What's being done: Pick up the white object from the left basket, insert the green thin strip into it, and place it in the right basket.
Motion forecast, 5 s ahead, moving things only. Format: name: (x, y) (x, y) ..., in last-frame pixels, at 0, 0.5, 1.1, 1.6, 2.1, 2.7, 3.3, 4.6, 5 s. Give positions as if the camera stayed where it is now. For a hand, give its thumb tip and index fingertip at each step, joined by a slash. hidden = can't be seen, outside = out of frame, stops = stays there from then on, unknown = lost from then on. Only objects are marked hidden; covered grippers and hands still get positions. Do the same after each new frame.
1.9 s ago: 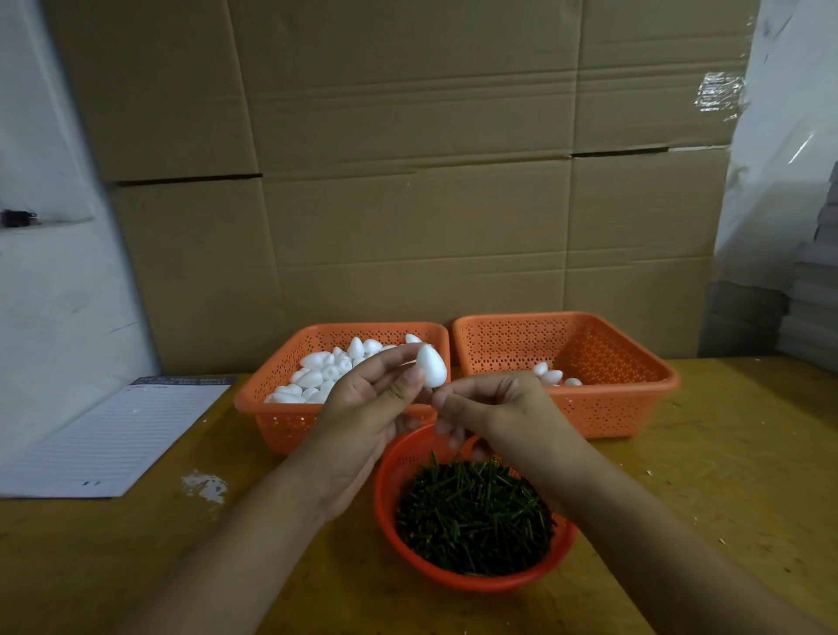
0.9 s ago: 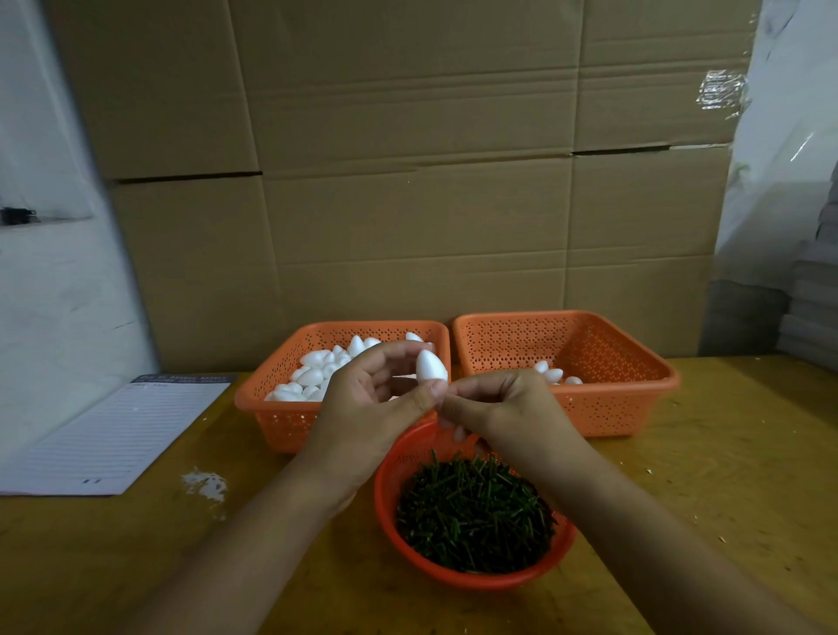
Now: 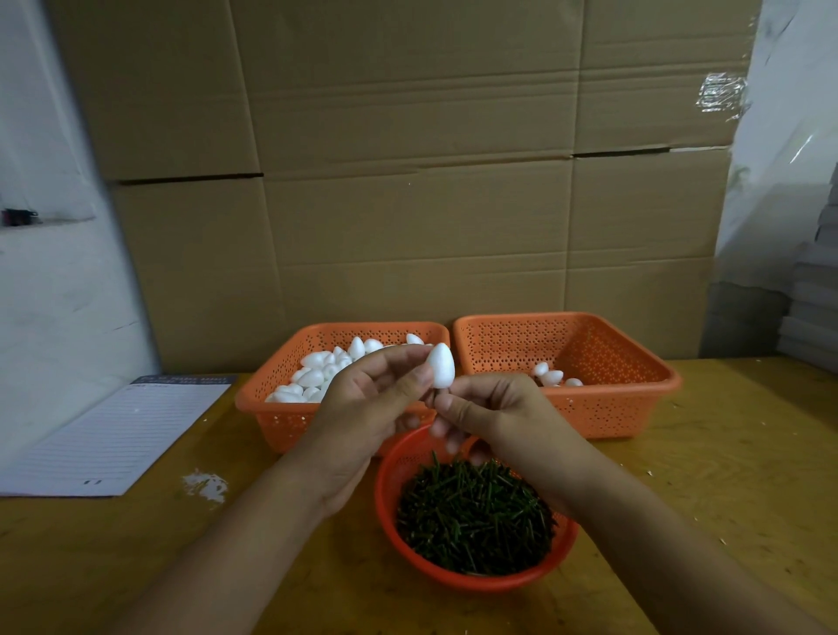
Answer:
white foam bud: (440, 365) (440, 377) (430, 380) (548, 349) (493, 362) stops
white foam bud: hidden hidden hidden hidden hidden hidden (414, 349) (406, 369) (404, 366)
left hand: (434, 366)/(442, 347) (444, 401)/(444, 360) (436, 377)/(435, 367) (347, 378)/(357, 361) (350, 358)/(359, 347) (431, 379)/(435, 376) (424, 357)/(430, 341) (401, 367)/(413, 350) (407, 363)/(411, 348)
right hand: (436, 399)/(426, 415) (442, 397)/(432, 397) (444, 399)/(439, 414) (549, 358)/(535, 368) (447, 474)/(436, 457) (452, 525)/(429, 484) (454, 511)/(432, 489) (447, 458)/(445, 461) (445, 428)/(434, 426)

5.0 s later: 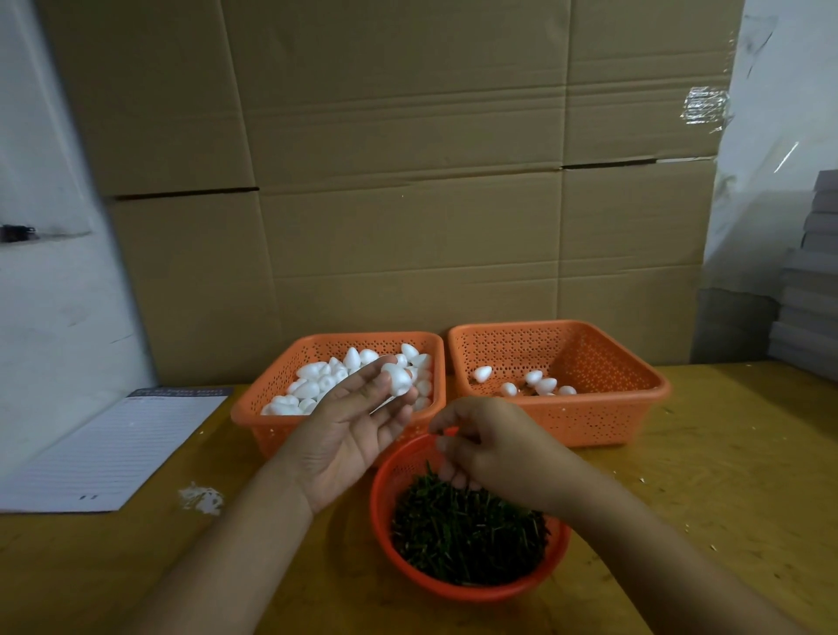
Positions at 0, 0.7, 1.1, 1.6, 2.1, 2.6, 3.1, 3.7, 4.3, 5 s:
left hand: (399, 375)/(404, 360) (395, 380)/(401, 354) (368, 347)/(395, 357) (398, 385)/(393, 357) (410, 396)/(401, 366) (418, 393)/(412, 368) (381, 354)/(413, 366) (368, 342)/(394, 394) (388, 358)/(413, 363) (385, 356)/(418, 362)
right hand: (439, 438)/(427, 437) (440, 455)/(438, 459) (444, 473)/(438, 474) (445, 473)/(436, 472) (444, 473)/(435, 470) (443, 475)/(434, 474) (443, 475)/(435, 474) (443, 475)/(437, 475) (442, 472)/(433, 471) (439, 403)/(439, 402)

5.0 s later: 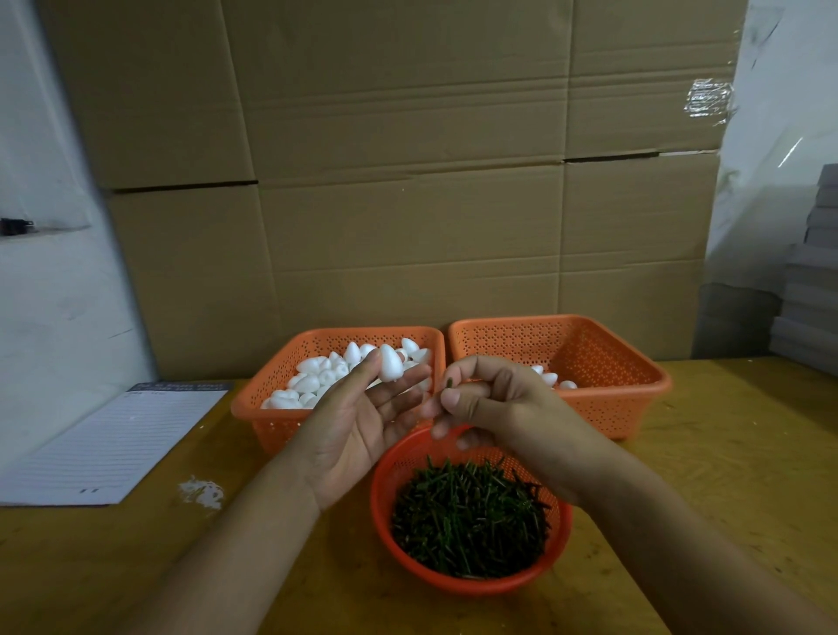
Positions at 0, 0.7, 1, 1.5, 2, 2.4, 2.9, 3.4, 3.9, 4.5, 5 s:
white foam bud: (390, 363) (387, 361) (388, 364) (389, 368) (409, 371) (418, 376) (424, 383) (419, 378) (421, 382) (430, 365) (433, 371)
thin green stem: hidden (434, 409) (431, 422) (437, 395) (431, 391) (434, 392) (437, 400) (434, 394) (436, 395) (446, 381) hidden
left hand: (385, 349)/(418, 355) (377, 346)/(413, 345) (377, 344)/(409, 354) (379, 348)/(420, 353) (404, 360)/(419, 369) (415, 370)/(430, 371) (427, 379)/(439, 374) (418, 369)/(431, 374) (423, 373)/(433, 380) (423, 374)/(430, 353) (443, 382)/(434, 358)
right hand: (440, 396)/(440, 395) (443, 409)/(426, 411) (443, 424)/(426, 412) (435, 408)/(432, 413) (436, 404)/(435, 408) (437, 402)/(432, 406) (439, 397)/(433, 415) (441, 404)/(438, 408) (443, 397)/(439, 413) (453, 389)/(445, 399) (438, 401)/(441, 411)

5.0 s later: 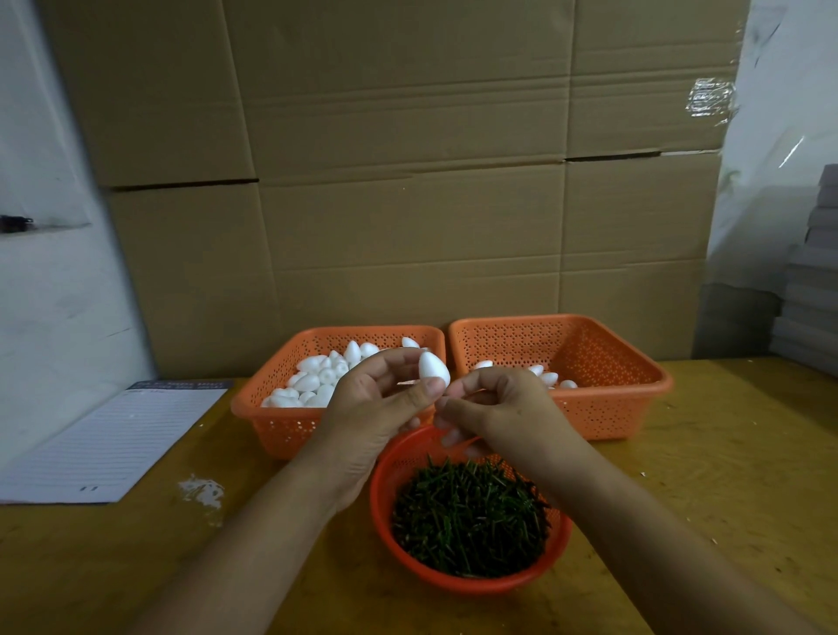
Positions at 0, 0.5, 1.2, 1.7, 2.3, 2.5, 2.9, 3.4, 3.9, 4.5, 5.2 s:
white foam bud: (433, 369) (437, 374) (436, 374) (433, 373) (437, 376) (437, 373) (443, 368) (455, 363) (537, 361) (546, 355) (531, 387)
left hand: (444, 381)/(434, 357) (437, 384)/(443, 363) (442, 390)/(431, 357) (440, 387)/(443, 361) (444, 387)/(450, 351) (445, 385)/(449, 353) (436, 364)/(440, 345) (413, 361)/(422, 344) (354, 368)/(364, 352) (352, 369)/(360, 354) (344, 379)/(354, 391)
right hand: (438, 399)/(441, 409) (439, 404)/(434, 418) (436, 405)/(442, 419) (438, 400)/(440, 418) (442, 406)/(441, 423) (441, 403)/(441, 420) (443, 396)/(440, 413) (454, 388)/(451, 406) (537, 368)/(526, 383) (540, 367)/(530, 382) (452, 511)/(432, 471)

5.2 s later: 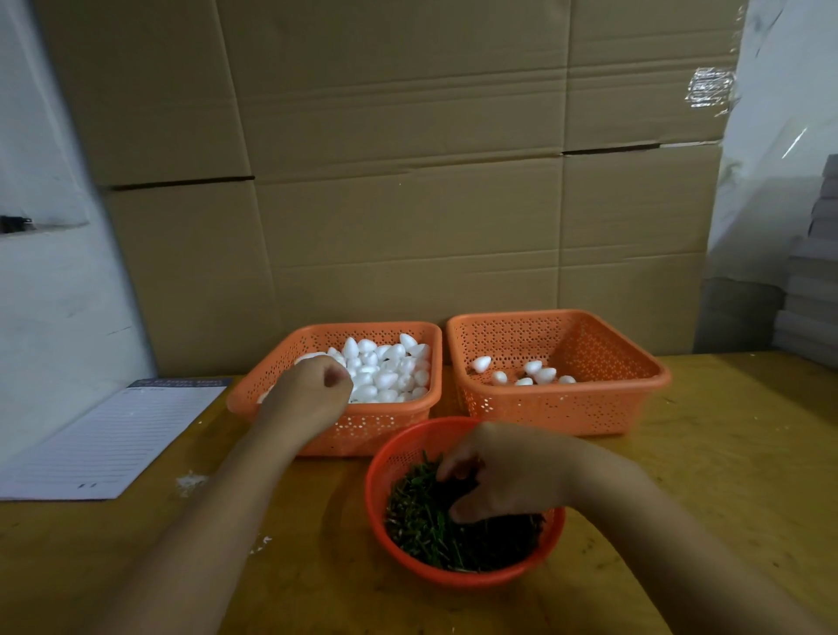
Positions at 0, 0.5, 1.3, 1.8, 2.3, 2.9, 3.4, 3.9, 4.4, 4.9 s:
white foam bud: hidden hidden hidden (354, 352) (374, 353) (384, 367) (392, 366) (395, 369) (399, 357) (401, 349)
left hand: (340, 376)/(349, 388) (391, 394)/(407, 387) (389, 395)/(396, 375) (375, 352)/(376, 341) (368, 336)/(386, 340) (383, 351)/(401, 356) (393, 362)/(400, 345) (394, 362)/(404, 355) (405, 372)/(417, 336) (409, 355)/(414, 327)
right hand: (446, 507)/(427, 467) (447, 511)/(425, 476) (450, 506)/(428, 484) (451, 504)/(425, 481) (454, 488)/(443, 488) (449, 465)/(453, 461) (463, 385)/(446, 378) (456, 395)/(436, 398) (458, 426)/(438, 439) (456, 445)/(433, 455)

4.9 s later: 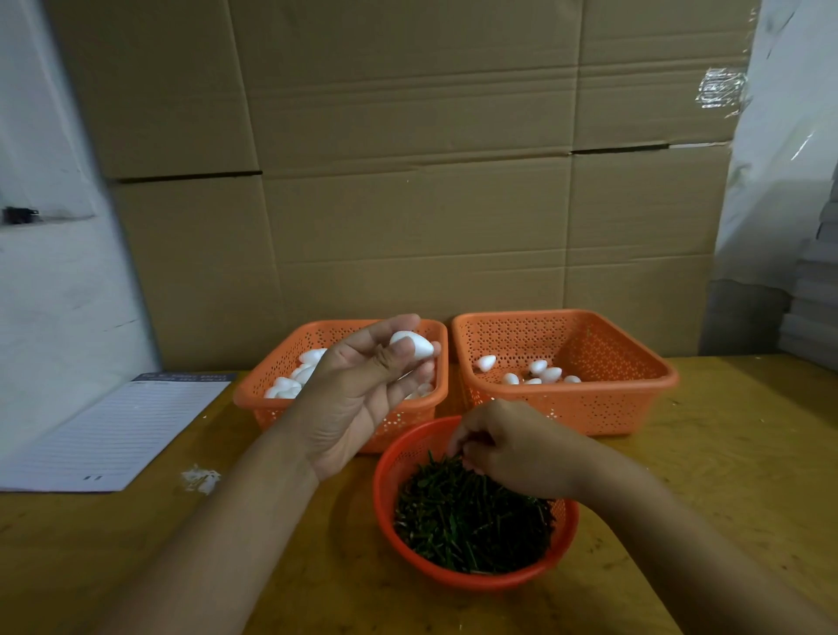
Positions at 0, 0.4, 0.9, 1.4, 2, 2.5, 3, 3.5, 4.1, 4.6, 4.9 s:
white foam bud: (412, 344) (410, 342) (404, 335) (404, 344) (388, 329) (392, 338) (397, 339) (398, 341) (408, 341) (423, 351) (423, 349)
thin green stem: hidden hidden hidden hidden hidden (442, 403) (457, 368) (461, 371) (450, 370) (448, 353) (448, 358)
left hand: (422, 350)/(425, 323) (434, 366)/(415, 319) (418, 338)/(422, 314) (426, 369)/(415, 328) (386, 310)/(412, 324) (392, 319)/(410, 333) (396, 319)/(419, 334) (396, 321)/(417, 337) (403, 322)/(422, 339) (425, 339)/(438, 348) (427, 339)/(441, 345)
right hand: (464, 443)/(441, 452) (466, 443)/(442, 455) (470, 444)/(444, 457) (474, 450)/(443, 463) (477, 446)/(445, 465) (450, 406)/(428, 396) (456, 374)/(439, 374) (451, 376)/(439, 368) (466, 380)/(446, 366) (463, 356)/(454, 356) (463, 356)/(454, 361)

